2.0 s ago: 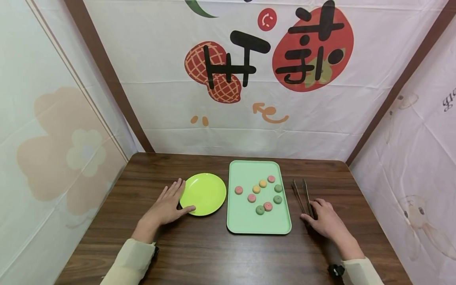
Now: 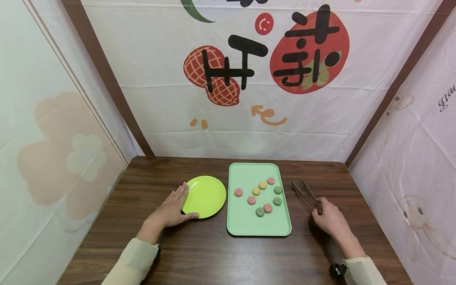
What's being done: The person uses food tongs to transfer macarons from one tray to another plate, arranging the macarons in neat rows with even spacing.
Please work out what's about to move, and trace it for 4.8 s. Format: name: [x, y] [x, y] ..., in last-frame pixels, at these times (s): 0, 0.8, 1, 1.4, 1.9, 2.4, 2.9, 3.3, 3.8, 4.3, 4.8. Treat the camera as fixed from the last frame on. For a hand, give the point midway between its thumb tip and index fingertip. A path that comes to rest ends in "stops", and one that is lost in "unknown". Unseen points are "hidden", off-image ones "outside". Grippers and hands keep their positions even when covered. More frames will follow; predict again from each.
metal food tongs: [306, 196] [307, 191] [308, 190] [305, 188] [298, 188] [290, 186] [287, 185] [287, 185] [286, 184] [281, 182] [273, 182]
pink macaron: [271, 180] [271, 180] [271, 180] [271, 180] [271, 180] [271, 180] [271, 180] [270, 181] [269, 180] [264, 178] [255, 178]
right hand: [307, 205] [308, 199] [308, 199] [306, 197] [298, 194] [290, 190] [287, 189] [286, 189] [285, 188] [280, 187] [272, 187]

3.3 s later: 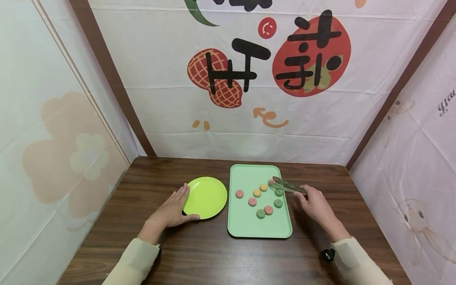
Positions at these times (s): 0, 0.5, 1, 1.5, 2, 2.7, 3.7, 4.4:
metal food tongs: [288, 187] [287, 186] [282, 184] [274, 184] [268, 183] [258, 183] [240, 185] [230, 185]
pink macaron: [271, 183] [270, 182] [265, 180] [256, 180] [250, 180] [240, 180] [222, 184] [212, 184]
right hand: [287, 191] [286, 190] [281, 189] [273, 189] [267, 189] [256, 188] [239, 188] [230, 188]

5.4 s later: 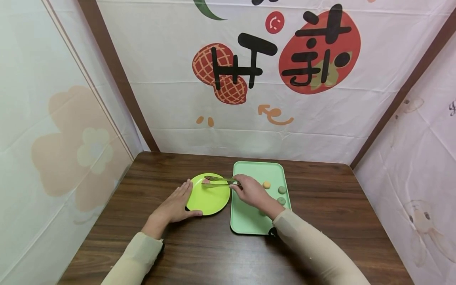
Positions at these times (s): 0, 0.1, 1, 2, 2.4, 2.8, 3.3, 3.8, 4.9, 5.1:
metal food tongs: [222, 182] [221, 182] [217, 181] [216, 181] [216, 180] [218, 180] [225, 177] [237, 175] [254, 184] [256, 185]
right hand: [221, 185] [220, 185] [216, 183] [214, 182] [214, 182] [217, 181] [224, 179] [236, 179] [253, 188] [255, 190]

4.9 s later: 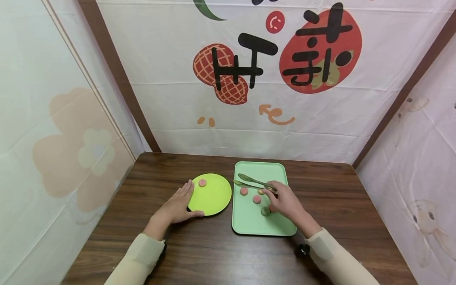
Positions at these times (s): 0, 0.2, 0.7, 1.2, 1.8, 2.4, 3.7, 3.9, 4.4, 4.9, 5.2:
metal food tongs: [255, 184] [258, 185] [262, 189] [261, 192] [260, 192] [262, 194] [262, 193] [261, 193] [259, 192] [255, 188] [252, 187]
pink macaron: [244, 191] [244, 191] [244, 191] [244, 191] [244, 191] [245, 191] [245, 189] [244, 189] [242, 188] [237, 185] [234, 184]
right hand: [254, 188] [257, 190] [261, 194] [261, 196] [260, 197] [261, 198] [262, 197] [262, 197] [260, 195] [256, 193] [252, 192]

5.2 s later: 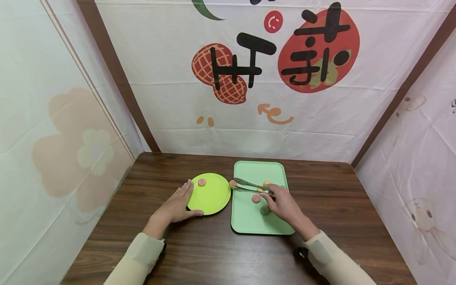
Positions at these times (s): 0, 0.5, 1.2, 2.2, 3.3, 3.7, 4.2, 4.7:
metal food tongs: [252, 187] [246, 186] [239, 186] [233, 184] [229, 184] stops
pink macaron: [233, 184] [227, 184] [221, 183] [215, 184] [212, 183] stops
right hand: [252, 192] [247, 190] [239, 188] [232, 186] [228, 186] stops

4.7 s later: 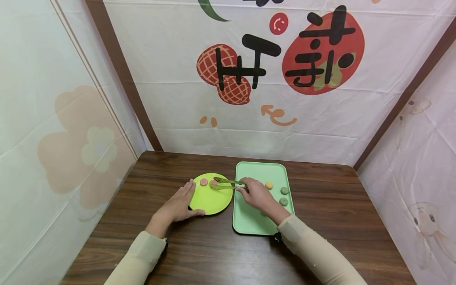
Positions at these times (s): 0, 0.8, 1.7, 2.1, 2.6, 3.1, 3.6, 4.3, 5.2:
metal food tongs: [229, 184] [236, 178] [257, 175] [264, 176] [272, 178] [279, 184] [285, 187] stops
right hand: [228, 186] [236, 182] [256, 180] [263, 183] [271, 185] [278, 190] [283, 193] stops

